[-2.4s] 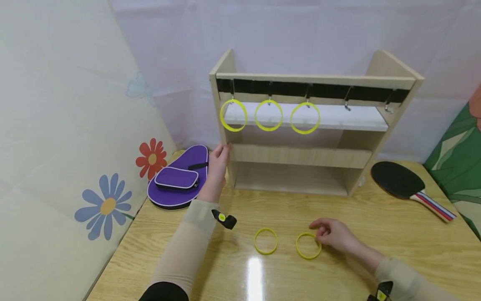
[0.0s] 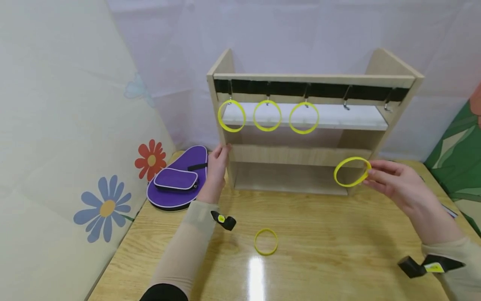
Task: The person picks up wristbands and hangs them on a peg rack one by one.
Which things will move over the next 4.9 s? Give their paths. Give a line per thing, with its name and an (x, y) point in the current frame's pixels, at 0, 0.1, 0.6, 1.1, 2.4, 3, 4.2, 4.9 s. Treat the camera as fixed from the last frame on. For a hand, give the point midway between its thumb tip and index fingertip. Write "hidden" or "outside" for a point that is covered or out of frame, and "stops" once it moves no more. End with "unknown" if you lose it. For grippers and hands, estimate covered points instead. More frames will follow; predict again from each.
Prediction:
yellow wristband: (352, 171) (353, 168) (347, 142) (349, 124) (343, 121) stops
right hand: (351, 168) (351, 165) (345, 142) (346, 126) (333, 127) (329, 130) (288, 174) (268, 202)

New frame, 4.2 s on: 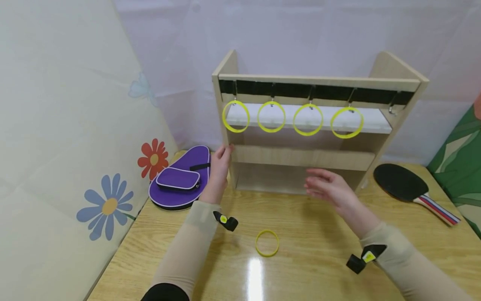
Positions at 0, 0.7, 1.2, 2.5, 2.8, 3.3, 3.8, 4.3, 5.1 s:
yellow wristband: (267, 243) (267, 243) (267, 243) (268, 243) (269, 241) (284, 226) (310, 202) (344, 176) (391, 136)
right hand: (290, 175) (270, 203) (263, 218) (258, 231) (261, 229) (276, 217) (303, 194) (337, 170) (386, 132)

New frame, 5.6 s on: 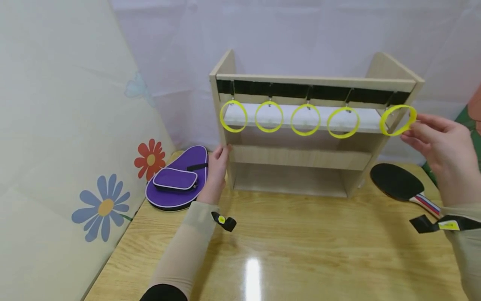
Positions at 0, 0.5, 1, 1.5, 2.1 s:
yellow wristband: (398, 120) (387, 126) (382, 127) stops
right hand: (389, 120) (378, 126) (371, 132) (369, 132) (368, 140)

